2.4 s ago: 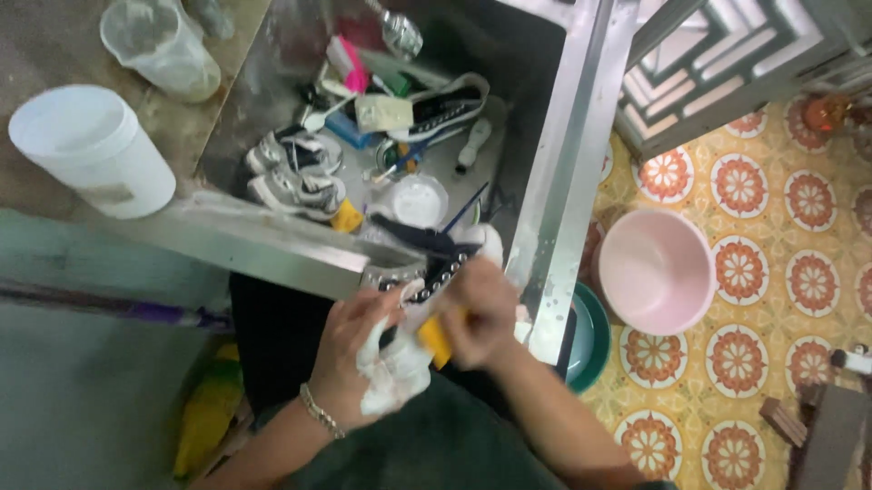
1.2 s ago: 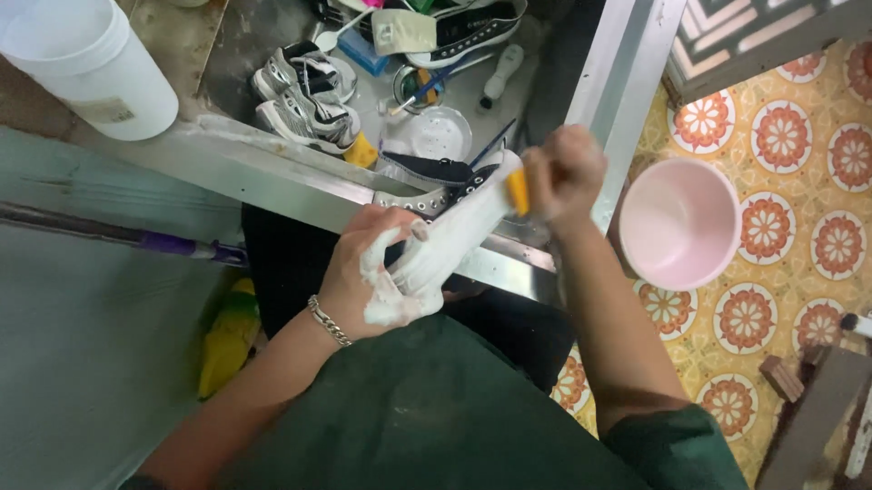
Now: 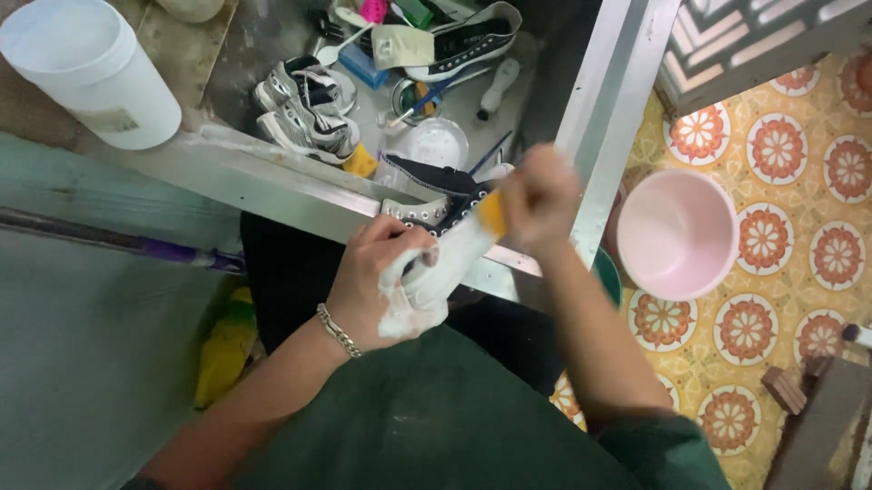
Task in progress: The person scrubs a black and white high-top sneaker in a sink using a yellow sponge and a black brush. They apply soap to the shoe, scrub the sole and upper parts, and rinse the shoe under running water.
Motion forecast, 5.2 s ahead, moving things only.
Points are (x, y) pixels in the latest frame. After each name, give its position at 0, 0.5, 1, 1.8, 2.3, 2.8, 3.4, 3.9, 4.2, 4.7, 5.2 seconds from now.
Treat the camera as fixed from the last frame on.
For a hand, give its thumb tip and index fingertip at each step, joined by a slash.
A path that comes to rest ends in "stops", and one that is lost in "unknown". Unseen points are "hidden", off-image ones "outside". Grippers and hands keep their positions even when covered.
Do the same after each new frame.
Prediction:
black and white high-top sneaker: (446, 229) (445, 226) (451, 222) (443, 219) (442, 218) (448, 221) (446, 225) (449, 220) (426, 241) (428, 232) (418, 236)
yellow scrubbing brush: (493, 214) (480, 244) (516, 187) (476, 216) (458, 254) (526, 188) (473, 293) (450, 360) (563, 295) (524, 230) (530, 250)
left hand: (431, 296)/(423, 264) (426, 297)/(416, 257) (428, 295)/(414, 259) (427, 293)/(410, 265) (425, 291)/(414, 260) (419, 299)/(409, 268) (418, 299)/(401, 268) (430, 290)/(404, 257) (396, 286)/(389, 228) (417, 278)/(437, 228) (456, 271)/(465, 254)
right hand: (506, 173)/(513, 202) (492, 208)/(499, 233) (529, 150)/(534, 175) (491, 176)/(503, 210) (465, 212)/(481, 243) (552, 158)/(554, 191) (470, 271)/(473, 208) (442, 338)/(400, 299) (584, 261)/(559, 265) (555, 197)/(545, 217) (551, 214)/(562, 238)

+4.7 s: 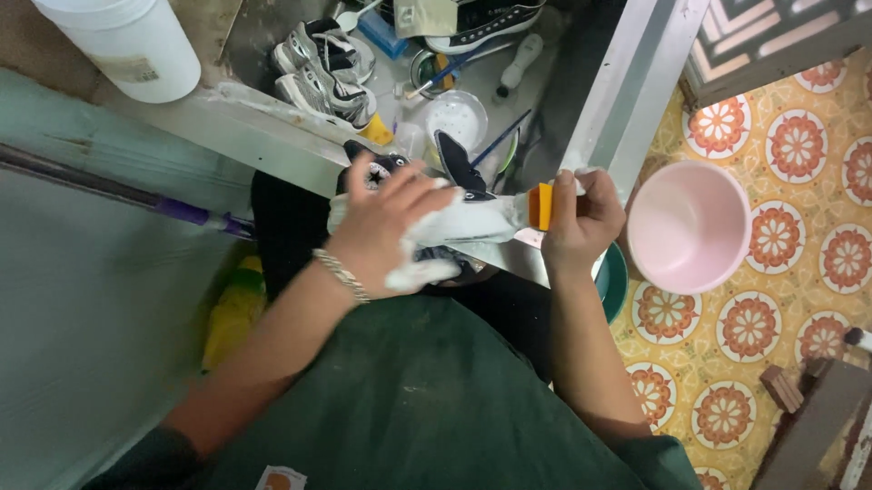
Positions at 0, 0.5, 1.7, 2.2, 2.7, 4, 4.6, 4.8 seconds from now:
black and white high-top sneaker: (443, 204) (433, 208) (441, 214) (437, 220) (435, 215) (443, 213) (440, 204) (440, 178)
yellow scrubbing brush: (541, 206) (546, 226) (514, 276) (542, 244) (509, 271) (547, 236) (532, 227) (561, 139)
left hand: (429, 251)/(452, 200) (469, 245)/(479, 228) (485, 245)/(490, 240) (485, 248)/(476, 246) (482, 243)/(475, 238) (474, 240)/(467, 242) (484, 231)/(459, 233) (455, 214)/(439, 180)
right hand: (575, 173)/(563, 194) (570, 191)/(579, 216) (526, 234)/(523, 241) (561, 207)/(563, 221) (525, 228)/(522, 240) (562, 202)/(565, 208) (557, 192)/(556, 205) (608, 106)/(568, 128)

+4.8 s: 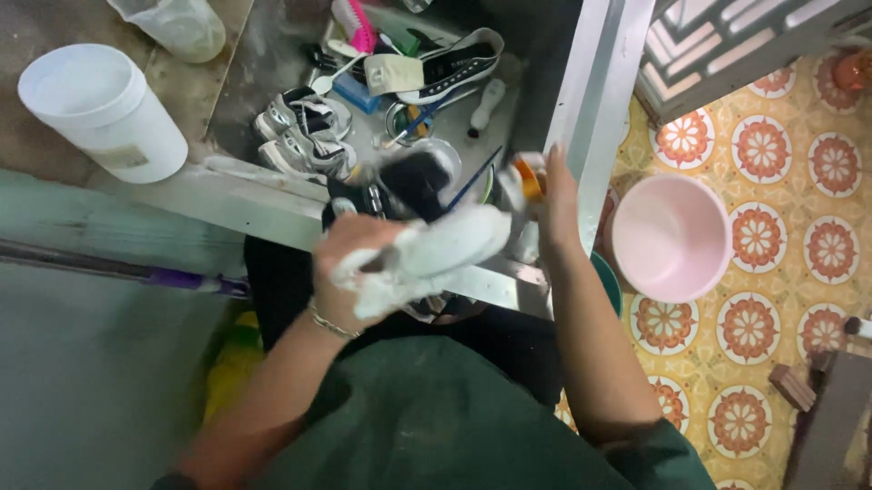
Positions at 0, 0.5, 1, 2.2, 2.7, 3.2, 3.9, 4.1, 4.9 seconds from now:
black and white high-top sneaker: (416, 229) (376, 198) (393, 207) (461, 219) (474, 221) (454, 225) (434, 240) (420, 242) (403, 276)
yellow scrubbing brush: (526, 178) (518, 178) (511, 178) (552, 274) (478, 313) (512, 275) (494, 265) (432, 354) (460, 267)
left hand: (433, 260)/(415, 231) (381, 273)/(406, 238) (411, 252)/(429, 244) (498, 253)/(497, 260) (496, 270)/(489, 262) (469, 285)/(462, 266) (444, 315)/(432, 290) (440, 319)/(412, 290) (399, 348)/(376, 328)
right hand: (562, 147)/(532, 167) (429, 183)/(433, 170) (510, 211)/(502, 172) (582, 234)/(578, 254) (495, 278)/(498, 285) (531, 242)/(523, 252) (503, 232)/(500, 248) (432, 318)/(440, 312) (464, 227)/(470, 246)

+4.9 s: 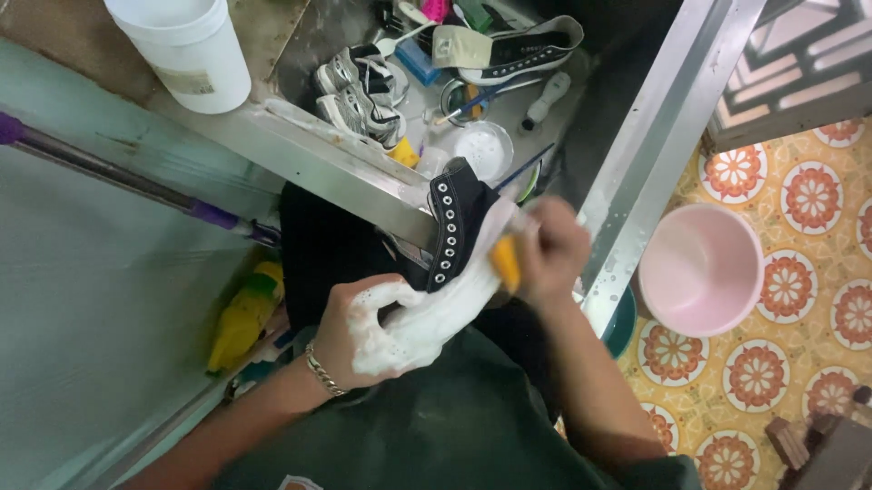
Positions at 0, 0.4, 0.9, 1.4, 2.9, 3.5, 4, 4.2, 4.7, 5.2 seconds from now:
black and white high-top sneaker: (454, 259) (452, 254) (446, 244) (454, 240) (454, 244) (473, 273) (471, 277) (469, 282) stops
yellow scrubbing brush: (507, 261) (519, 228) (460, 298) (507, 237) (482, 271) (530, 280) (520, 298) (532, 256) (505, 294) (558, 249)
left hand: (438, 330)/(417, 306) (430, 320)/(407, 284) (436, 311)/(406, 293) (436, 307)/(415, 294) (442, 312)/(425, 308) (425, 322)/(420, 310) (412, 330)/(409, 294) (418, 358)/(420, 309) (407, 361)/(412, 305) (407, 362)/(408, 308)
right hand: (522, 221)/(521, 242) (532, 191)/(526, 210) (457, 255)/(466, 263) (513, 203)/(514, 217) (488, 230)/(495, 233) (545, 237)/(544, 265) (533, 255)/(543, 278) (557, 223)/(551, 239) (520, 251)/(517, 269) (570, 217)/(559, 240)

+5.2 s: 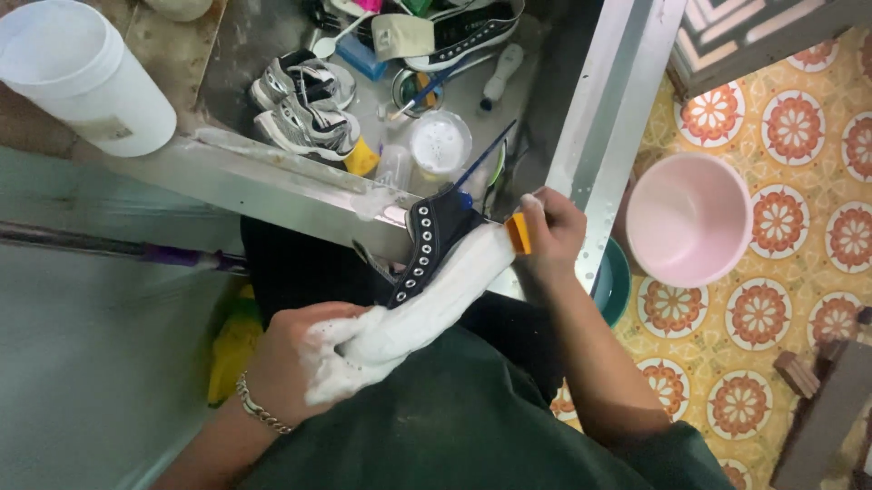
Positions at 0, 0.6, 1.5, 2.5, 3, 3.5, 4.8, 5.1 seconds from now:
black and white high-top sneaker: (429, 282) (430, 283) (428, 286) (438, 281) (432, 289) (433, 279) (484, 213) (479, 202)
yellow scrubbing brush: (519, 233) (465, 334) (464, 353) (522, 219) (465, 287) (512, 246) (532, 296) (575, 272)
left hand: (379, 373)/(373, 317) (394, 379)/(387, 318) (401, 398)/(398, 325) (393, 378)/(385, 319) (396, 381)/(393, 324) (390, 364)/(385, 313) (521, 246)/(532, 219) (507, 234)/(508, 219)
right hand: (525, 198)/(520, 223) (479, 287)/(478, 299) (459, 308)/(455, 312) (524, 183)/(533, 219) (468, 241)/(477, 271) (527, 206)/(526, 232) (574, 259)/(558, 273) (613, 236)/(593, 258)

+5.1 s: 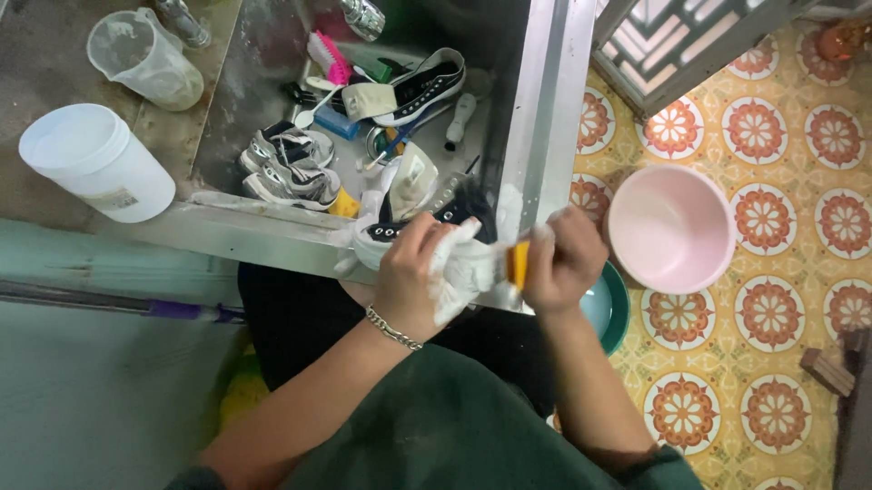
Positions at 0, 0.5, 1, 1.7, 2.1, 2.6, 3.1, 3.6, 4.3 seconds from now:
black and white high-top sneaker: (431, 220) (429, 217) (425, 217) (429, 216) (425, 219) (425, 220) (427, 225) (430, 228) (414, 227)
yellow scrubbing brush: (516, 265) (479, 295) (486, 282) (448, 311) (486, 282) (447, 306) (505, 261) (529, 264) (444, 317)
left hand: (460, 245)/(457, 231) (467, 244)/(461, 229) (451, 244)/(454, 230) (453, 238)/(444, 225) (454, 256)/(448, 230) (448, 241)/(443, 229) (458, 251)/(446, 227) (458, 266)/(427, 225) (439, 262)/(426, 219)
right hand: (539, 228)/(531, 252) (506, 258)/(507, 269) (522, 239)/(515, 259) (471, 268)/(467, 288) (510, 245)/(513, 265) (469, 272)/(477, 287) (528, 225)/(522, 250) (556, 227)/(531, 249) (459, 279)/(461, 290)

